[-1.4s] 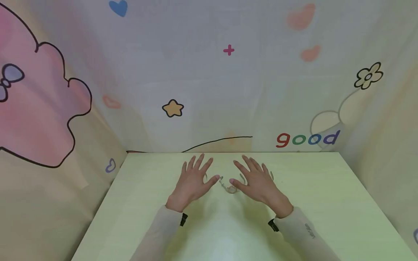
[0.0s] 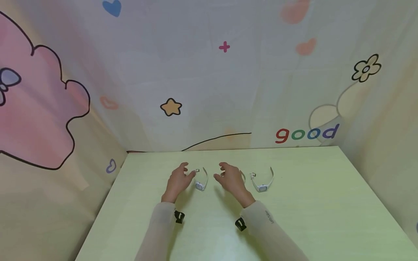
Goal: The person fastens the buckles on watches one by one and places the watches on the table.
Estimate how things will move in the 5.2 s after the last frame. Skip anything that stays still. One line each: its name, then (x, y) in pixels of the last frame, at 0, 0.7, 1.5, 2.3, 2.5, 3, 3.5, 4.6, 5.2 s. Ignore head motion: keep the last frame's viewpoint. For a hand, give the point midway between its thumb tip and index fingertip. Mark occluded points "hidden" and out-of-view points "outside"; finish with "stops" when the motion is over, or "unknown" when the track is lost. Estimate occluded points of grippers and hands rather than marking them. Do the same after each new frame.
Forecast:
white watch with rectangular face: (201, 181) (201, 181) (201, 181) (201, 180) (201, 179) (201, 177) (206, 177) (218, 171) (218, 171)
left hand: (195, 165) (197, 172) (199, 176) (200, 175) (198, 170) (202, 166) (204, 164) (216, 161) (216, 160)
right hand: (218, 167) (210, 173) (208, 177) (210, 174) (210, 172) (209, 168) (214, 164) (231, 160) (229, 167)

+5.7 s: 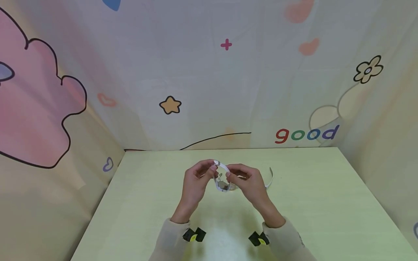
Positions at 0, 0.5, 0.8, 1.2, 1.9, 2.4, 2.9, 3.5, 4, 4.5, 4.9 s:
left hand: (218, 163) (220, 164) (219, 164) (222, 168) (224, 170) (225, 171) (226, 171) stops
right hand: (227, 168) (225, 172) (225, 175) (225, 175) (226, 176) (225, 177) (228, 175) (230, 173) (231, 172) stops

